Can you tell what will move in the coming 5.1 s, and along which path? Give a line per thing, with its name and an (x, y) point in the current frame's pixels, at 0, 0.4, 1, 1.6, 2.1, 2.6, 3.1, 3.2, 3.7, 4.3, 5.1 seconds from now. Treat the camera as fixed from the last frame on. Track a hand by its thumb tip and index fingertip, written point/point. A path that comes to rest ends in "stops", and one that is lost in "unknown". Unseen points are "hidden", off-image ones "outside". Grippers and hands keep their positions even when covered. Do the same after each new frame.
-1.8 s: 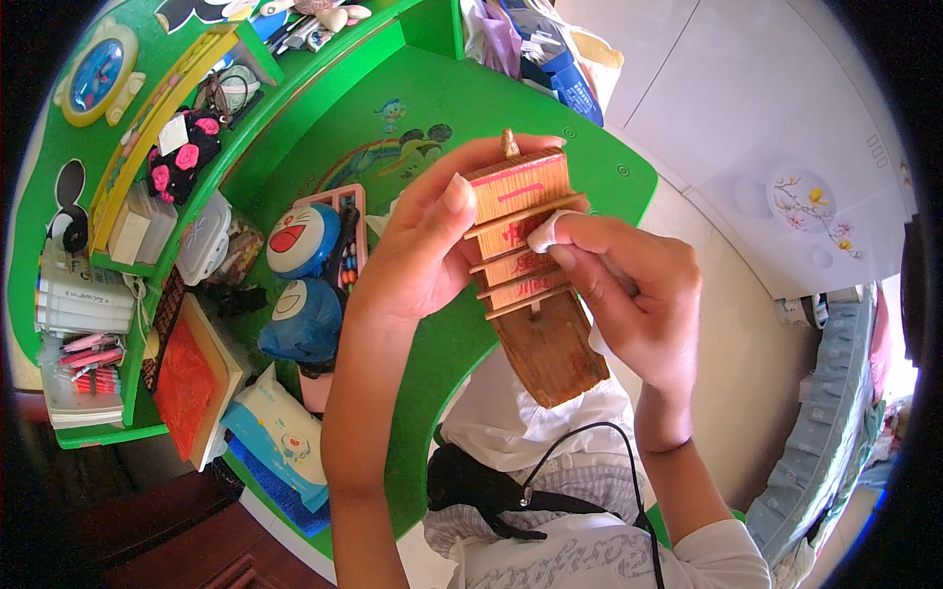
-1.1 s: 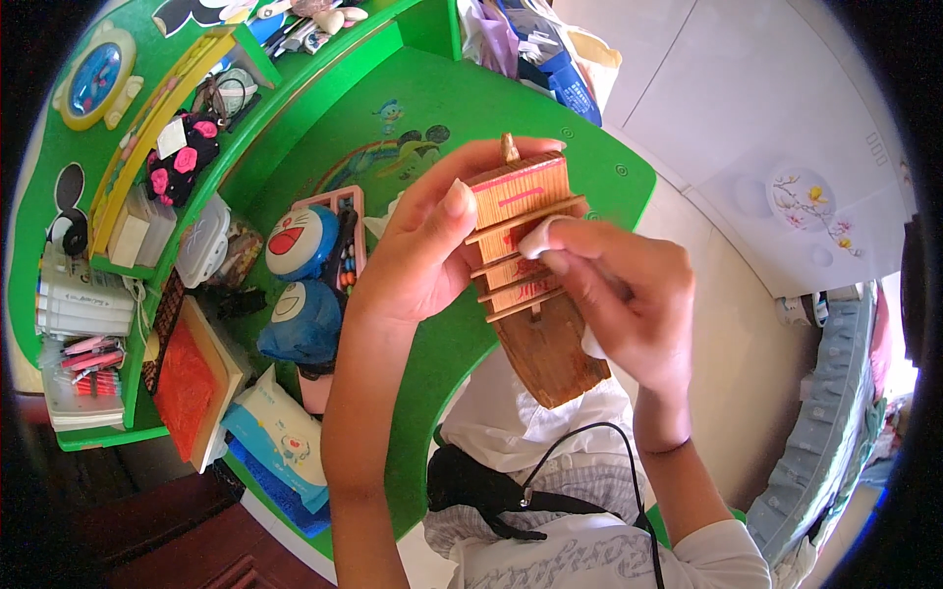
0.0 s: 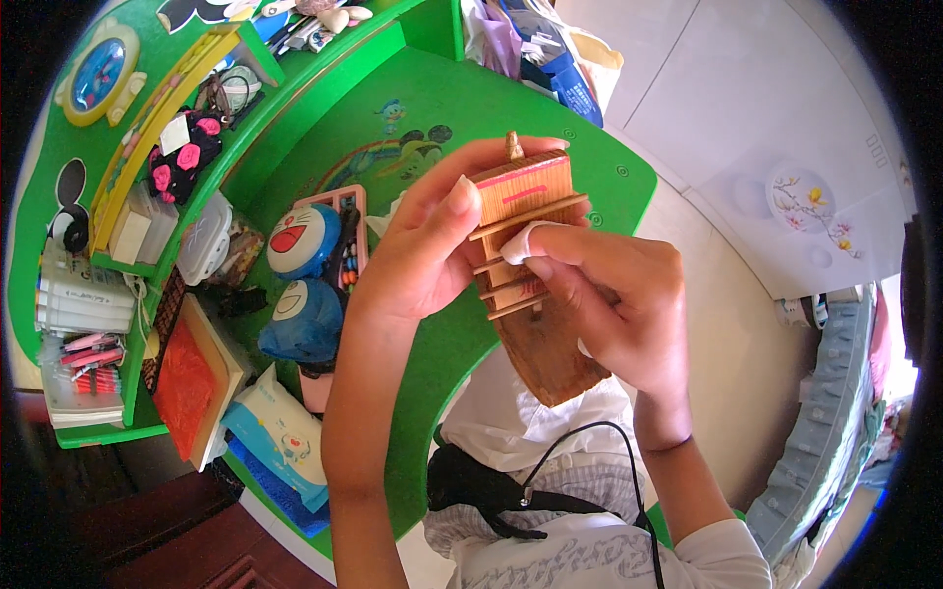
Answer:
wooden model sailboat with red characters: (532, 278) (540, 273) (535, 277) (542, 276) (542, 270) (543, 271) (536, 269) (535, 269) (532, 271) (536, 267) (535, 254)
white wet wipe: (519, 244) (574, 219) (508, 250) (525, 243) (582, 211) (569, 223) (582, 216) (586, 215) (614, 225) (618, 242) (597, 240)
left hand: (451, 174)/(530, 135) (460, 182)/(539, 140) (451, 171)/(528, 137) (469, 181)/(543, 143) (461, 180)/(540, 141) (462, 179)/(534, 137) (452, 176)/(529, 137) (451, 175)/(529, 136) (448, 170)/(536, 141) (447, 171)/(537, 145) (448, 146)/(547, 134)
right hand: (546, 273)/(535, 249) (588, 241)/(580, 221) (541, 272)/(531, 252) (555, 270)/(544, 245) (591, 236)/(583, 216) (584, 249)/(575, 226) (596, 236)/(588, 217) (601, 233)/(593, 214) (615, 242)/(612, 223) (624, 255)/(616, 244) (599, 266)/(590, 239)

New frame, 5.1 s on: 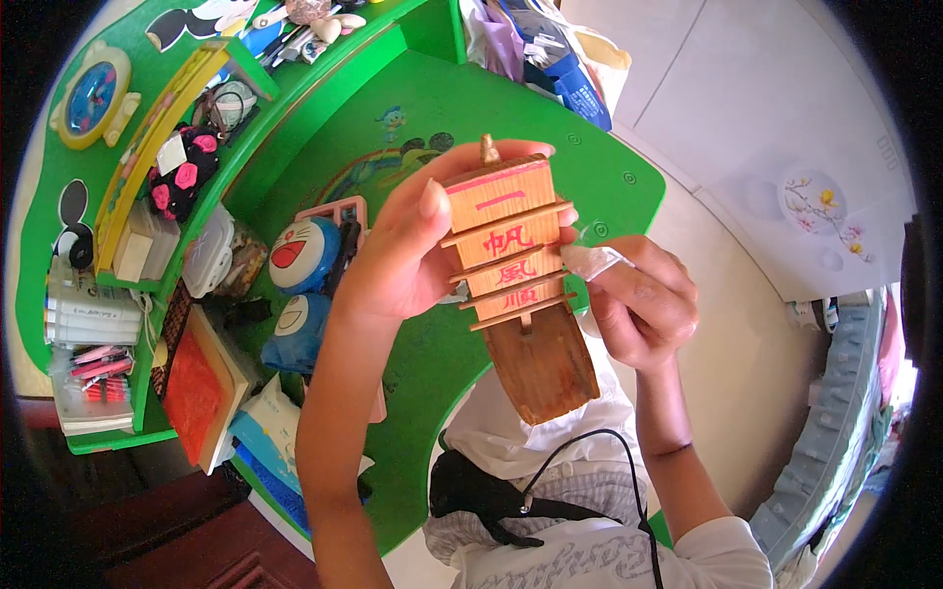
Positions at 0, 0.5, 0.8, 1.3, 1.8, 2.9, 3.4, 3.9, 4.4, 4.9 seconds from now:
white wet wipe: (591, 262) (585, 252) (580, 261) (606, 278) (572, 266) (570, 248) (537, 257) (582, 237) (573, 254) (562, 246)
left hand: (422, 182)/(537, 153) (435, 150)/(535, 139) (425, 172)/(533, 152) (448, 215)/(555, 179) (436, 198)/(547, 177) (428, 187)/(529, 167) unknown
right hand: (593, 288)/(582, 262) (586, 275)/(570, 244) (579, 286)/(564, 260) (600, 297)/(589, 269) (580, 293)/(564, 261) (575, 288)/(561, 249) (554, 295)/(534, 258) (582, 277)/(568, 236) (578, 292)/(563, 252) (570, 285)/(554, 247)

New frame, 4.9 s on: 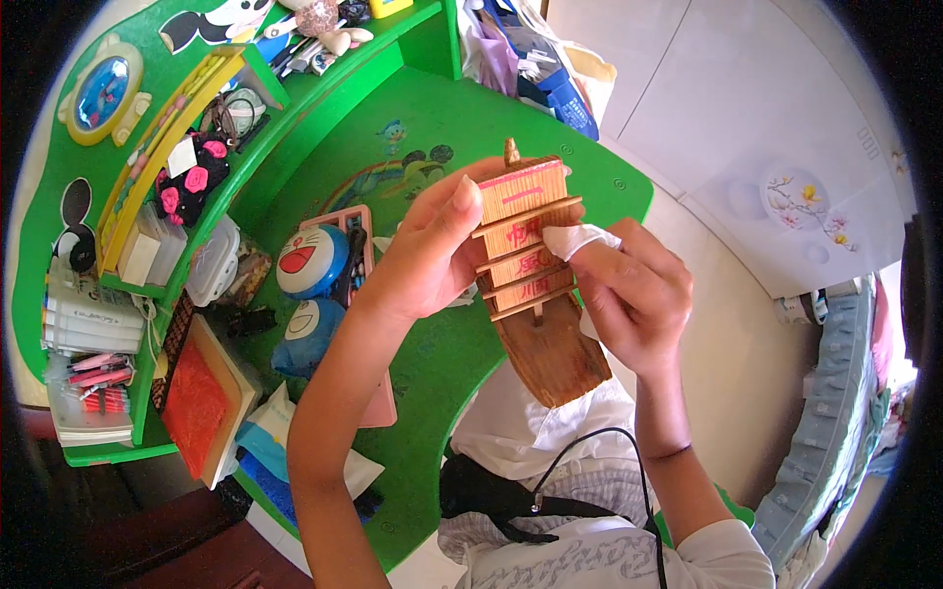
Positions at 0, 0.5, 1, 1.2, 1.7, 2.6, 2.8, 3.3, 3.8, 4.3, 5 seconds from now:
white wet wipe: (573, 240) (546, 257) (563, 249) (553, 248) (582, 238) (558, 251) (567, 247) (550, 250) (593, 241) (548, 258) (528, 265)
right hand: (580, 276)/(568, 239) (560, 288)/(540, 250) (577, 276)/(553, 237) (573, 275)/(548, 239) (586, 272)/(569, 233) (569, 280)/(549, 240) (579, 272)/(556, 236) (568, 286)/(548, 250) (598, 269)/(582, 234) (565, 296)/(552, 270) (550, 305)/(534, 276)

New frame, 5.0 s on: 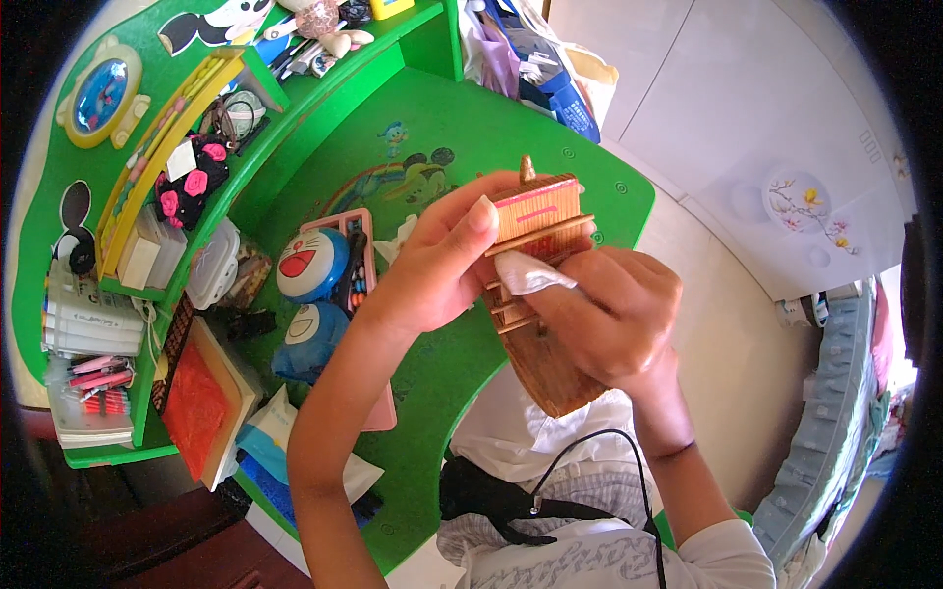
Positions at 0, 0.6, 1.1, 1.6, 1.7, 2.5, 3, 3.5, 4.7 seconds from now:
white wet wipe: (526, 274) (552, 261) (587, 231) (585, 232) (584, 232) (620, 239) (580, 273) (553, 272) (555, 251)
left hand: (473, 192)/(547, 176) (481, 196)/(552, 179) (448, 173)/(527, 167) (445, 178)/(524, 166) (452, 179)/(522, 165) (441, 171)/(534, 167) (442, 173)/(535, 168) (457, 179)/(538, 165) (450, 177)/(531, 165)
right hand: (548, 313)/(533, 286) (566, 295)/(549, 263) (595, 262)/(578, 231) (589, 259)/(578, 235) (590, 261)/(578, 234) (621, 265)/(613, 244) (574, 301)/(574, 273) (564, 304)/(549, 266) (561, 287)/(552, 254)

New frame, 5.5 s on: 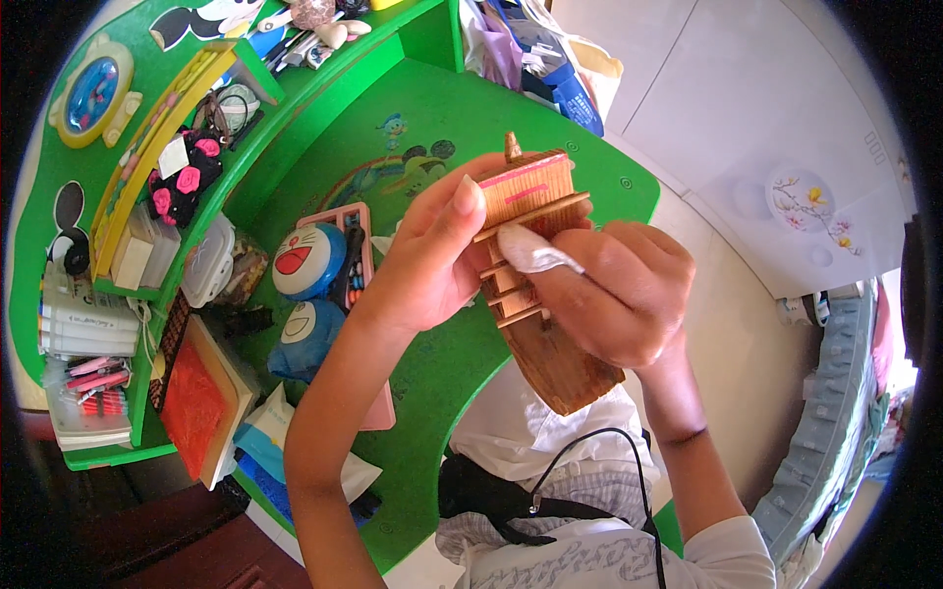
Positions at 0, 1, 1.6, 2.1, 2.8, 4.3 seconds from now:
white wet wipe: (530, 250) (522, 252) (595, 216) (507, 252) (637, 201) (604, 261)
right hand: (553, 291)/(530, 244) (548, 291)/(526, 252) (600, 237)/(587, 204) (549, 296)/(514, 247) (629, 220)/(627, 210) (601, 275)/(598, 262)

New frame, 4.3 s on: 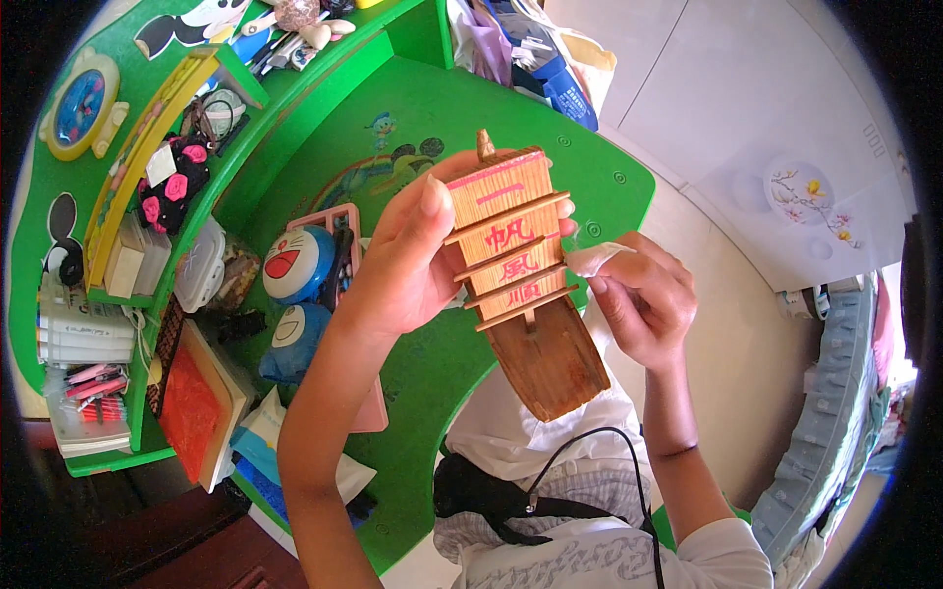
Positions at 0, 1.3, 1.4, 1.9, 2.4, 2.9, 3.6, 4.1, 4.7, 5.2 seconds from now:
white wet wipe: (592, 261) (596, 276) (594, 276) (583, 276) (563, 282) (594, 264) (589, 265) (558, 280) (576, 269) (535, 287)
right hand: (589, 275)/(586, 263) (589, 297)/(583, 278) (589, 301)/(582, 278) (587, 301)/(580, 282) (576, 303)/(562, 287) (597, 286)/(590, 269) (592, 283)/(581, 265) (573, 299)/(554, 282) (586, 292)/(574, 274) (555, 306)/(542, 293)

